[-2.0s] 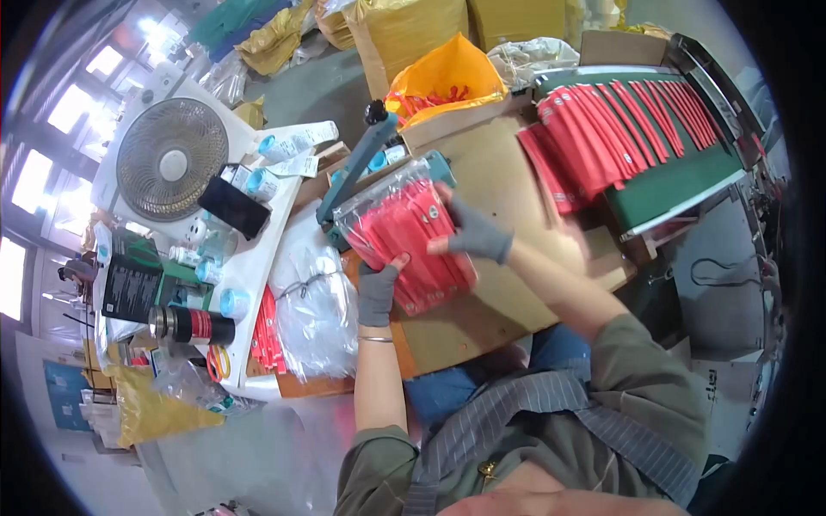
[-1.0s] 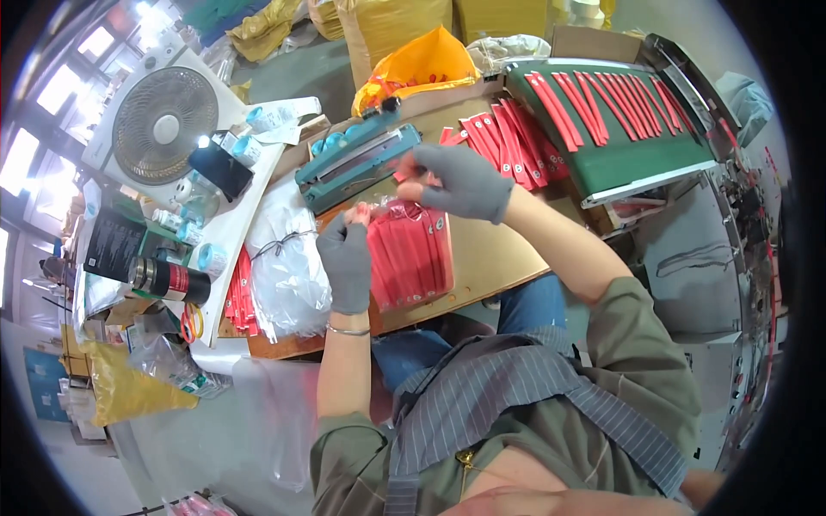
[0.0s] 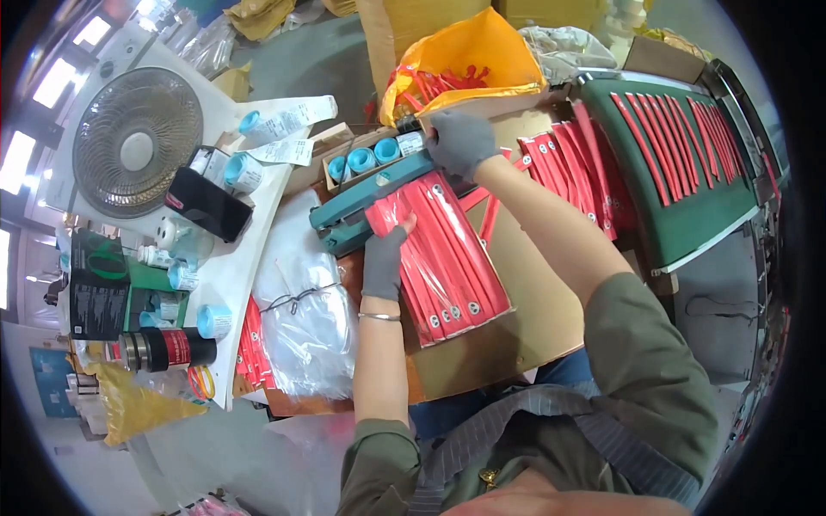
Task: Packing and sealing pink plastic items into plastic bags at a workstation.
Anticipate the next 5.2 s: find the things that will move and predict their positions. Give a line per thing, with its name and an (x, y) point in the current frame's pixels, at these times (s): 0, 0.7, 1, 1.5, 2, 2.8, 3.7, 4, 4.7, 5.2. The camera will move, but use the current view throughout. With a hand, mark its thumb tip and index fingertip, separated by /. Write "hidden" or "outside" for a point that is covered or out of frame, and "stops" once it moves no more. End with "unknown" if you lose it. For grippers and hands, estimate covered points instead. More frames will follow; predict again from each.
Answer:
clear bag of red packets: (439, 261) (422, 296) (419, 312) stops
small clear plastic bag: hidden hidden hidden (423, 371) (478, 351) (497, 353) (476, 253) (476, 253) (476, 253) (492, 309)
bundle of red chopstick packets: (570, 174) (570, 174) (570, 174) (570, 174) (570, 174) (565, 173) (533, 201) (510, 223) (517, 265) (531, 385)
left hand: (411, 220)/(404, 213) (391, 260)/(382, 243) (323, 331)/(313, 328) (389, 356)/(397, 358) (442, 343)/(441, 346) (441, 362)/(436, 311) (512, 209)/(470, 194) (486, 186)/(491, 194) (541, 319)/(514, 251) (496, 354)/(499, 311)
right hand: (427, 133)/(437, 132) (469, 202)/(481, 183) (542, 229)/(545, 217) (471, 369)/(461, 342) (518, 334)/(525, 336) (524, 246)/(527, 196) (577, 161)/(597, 129) (508, 171)/(533, 162) (553, 345)/(545, 229) (529, 351)/(490, 346)

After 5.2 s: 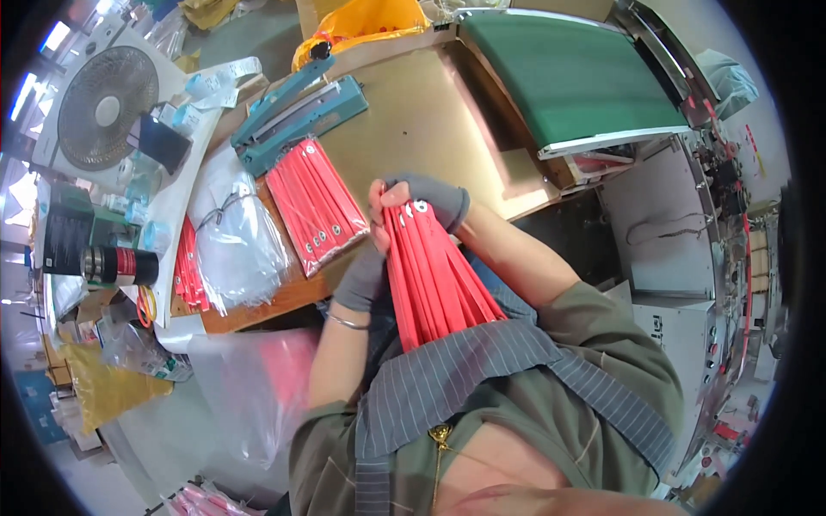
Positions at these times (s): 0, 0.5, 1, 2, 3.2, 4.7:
teal heat sealer lever: (281, 98) (281, 98) (281, 98) (281, 98) (280, 115) (278, 102)
small clear plastic bag: (364, 182) (384, 229) (382, 173) (404, 156) (329, 171) hidden
bundle of red chopstick packets: (429, 273) (411, 277) (385, 186) (417, 173) (312, 158) (265, 403)
large translucent bag of packs: (256, 387) (256, 387) (256, 387) (256, 387) (256, 387) (258, 403)
left hand: (372, 222)/(382, 196) (379, 280)/(377, 285) (342, 151)/(334, 144) (375, 118)/(383, 122) (307, 152)/(300, 157) (257, 457)/(261, 443)
right hand: (389, 202)/(359, 207) (415, 256)/(391, 242) (435, 139)/(437, 127) (440, 94)/(454, 65) (331, 72)/(337, 71) (268, 377)/(245, 387)

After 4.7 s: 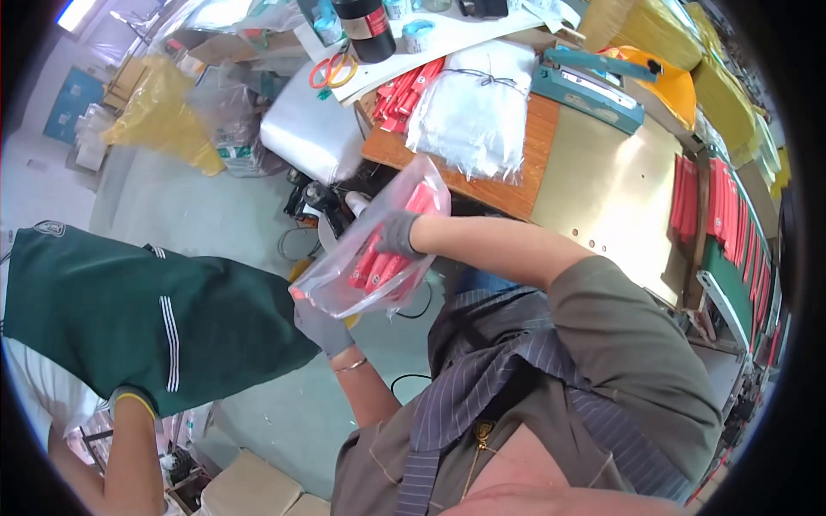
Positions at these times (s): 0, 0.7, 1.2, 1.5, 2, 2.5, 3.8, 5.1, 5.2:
teal heat sealer lever: (599, 63) (599, 63) (599, 63) (599, 63) (599, 63) (599, 63) (599, 63) (594, 72) (591, 78)
large translucent bag of packs: (374, 245) (403, 240) (385, 208) stops
small clear plastic bag: hidden hidden (493, 148) (542, 172) (526, 143) (567, 125) (592, 142) stops
red chopstick packet: hidden (761, 293) (761, 293) (761, 293) (760, 293) hidden (756, 230) (637, 98) (636, 102)
left hand: (291, 292)/(305, 282) (437, 158)/(431, 147) (536, 135)/(532, 146) (573, 176)/(568, 177) (536, 127)/(543, 121) (641, 174)/(642, 164) (626, 198)/(626, 187) (594, 121)/(596, 130) (594, 125)/(597, 134)
right hand: (395, 232)/(357, 221) (588, 223)/(604, 204) (598, 246)/(607, 231) (591, 194)/(584, 192) (715, 228)/(719, 234) (694, 233)/(693, 229) (686, 196)/(681, 184) (629, 65)/(630, 73) (632, 85)/(634, 91)

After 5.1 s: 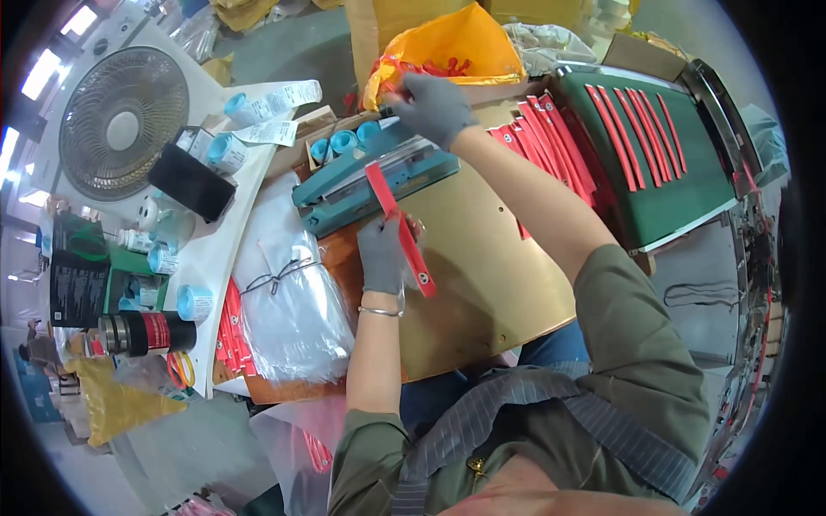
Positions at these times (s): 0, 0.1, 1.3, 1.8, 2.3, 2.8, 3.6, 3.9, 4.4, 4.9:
small clear plastic bag: (412, 239) (412, 239) (412, 239) (412, 239) (412, 239) (410, 249) (407, 268) (406, 273) (472, 342) (452, 226)
red chopstick packet: (400, 230) (406, 219) (440, 219) (532, 211) hidden hidden hidden hidden hidden hidden
bundle of red chopstick packets: (549, 152) (549, 152) (549, 152) (537, 170) (503, 184) (479, 192) (497, 368) (492, 371) (481, 365) (475, 246)
left hand: (399, 211)/(408, 219) (402, 214)/(412, 221) (400, 210)/(410, 215) (457, 201)/(451, 204) (509, 150)/(506, 155) (507, 245)/(486, 201) (476, 334)/(496, 298) (448, 289)/(437, 253) (487, 404)/(470, 409) (405, 241)/(396, 234)
right hand: (388, 101)/(400, 103) (411, 114)/(421, 115) (409, 114)/(418, 117) (508, 149)/(529, 112) (516, 163)/(509, 171) (523, 243)/(508, 168) (496, 330)/(461, 304) (478, 321)/(450, 305) (505, 387)/(497, 366) (564, 211)/(560, 197)

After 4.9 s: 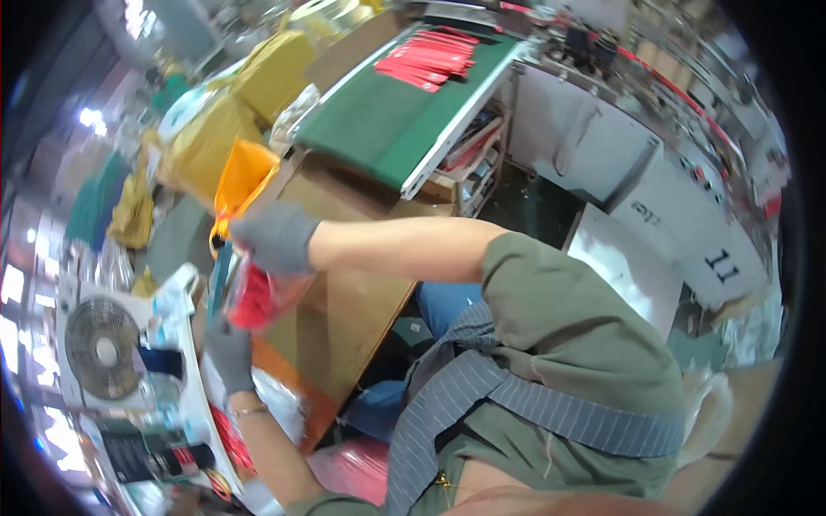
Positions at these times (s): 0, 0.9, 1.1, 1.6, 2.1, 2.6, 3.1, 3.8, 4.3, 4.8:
teal heat sealer lever: (219, 280) (219, 280) (214, 293) (223, 296) (216, 283) stops
small clear plastic bag: (265, 292) (279, 336) (290, 320) (278, 330) (274, 353) stops
bundle of red chopstick packets: (262, 294) (278, 339) (292, 324) (278, 329) (274, 353) stops
bunch of red chopstick packets: (429, 58) (429, 58) (429, 58) (429, 58) (370, 154) (291, 246) (316, 284) stops
red chopstick packet: hidden hidden hidden hidden hidden hidden hidden (337, 242) (333, 306) (335, 320)
left hand: (236, 316)/(235, 316) (271, 320)/(261, 309) (264, 309)/(262, 305) (242, 315)/(251, 310) (303, 204)/(323, 208) (277, 244)/(293, 245) (307, 299)/(309, 303) (311, 310)/(308, 316) (348, 348)/(354, 347) (346, 352)/(367, 357)
right hand: (258, 245)/(255, 240) (234, 279)/(241, 269) (199, 243)/(206, 230) (235, 254)/(237, 251) (339, 128)/(369, 105) (284, 238)/(289, 246) (328, 244)/(336, 231) (372, 266)/(375, 266) (316, 274)/(329, 282) (321, 290)/(331, 301)

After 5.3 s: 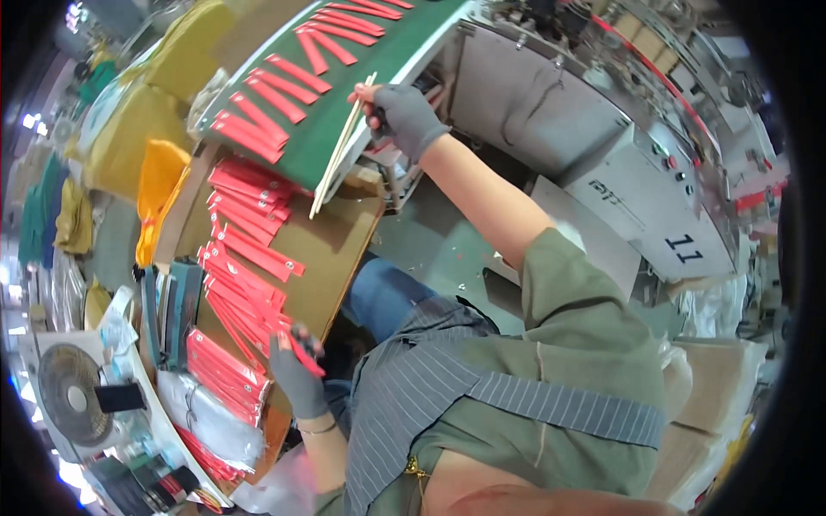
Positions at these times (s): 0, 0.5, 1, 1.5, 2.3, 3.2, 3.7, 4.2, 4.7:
bunch of red chopstick packets: (241, 303) (241, 303) (241, 303) (241, 303) (252, 229) (222, 266) stops
red chopstick packet: (297, 346) (372, 178) (209, 212) hidden hidden hidden hidden hidden hidden
bare wooden chopsticks: (343, 142) (480, 59) hidden hidden hidden hidden hidden hidden hidden
few red chopstick packets: hidden hidden hidden hidden (243, 323) (245, 328) (268, 272) (303, 217) (337, 285)
red chopstick packet: hidden hidden hidden hidden hidden hidden (228, 315) (232, 304) (245, 306)
left hand: (283, 331)/(293, 323) (372, 210)/(382, 214) (210, 217)/(226, 212) (214, 298)/(202, 306) (232, 323)/(235, 327) (250, 325)/(251, 321) (282, 316)/(302, 319) (267, 313)/(261, 326) (262, 323)/(270, 323)
right hand: (359, 90)/(352, 103) (518, 44)/(515, 40) (622, 105)/(634, 92) (322, 193)/(326, 192) (241, 257)/(248, 242) (204, 295)/(215, 292) (234, 221)/(243, 225) (256, 217)/(264, 205) (294, 288)/(306, 287)

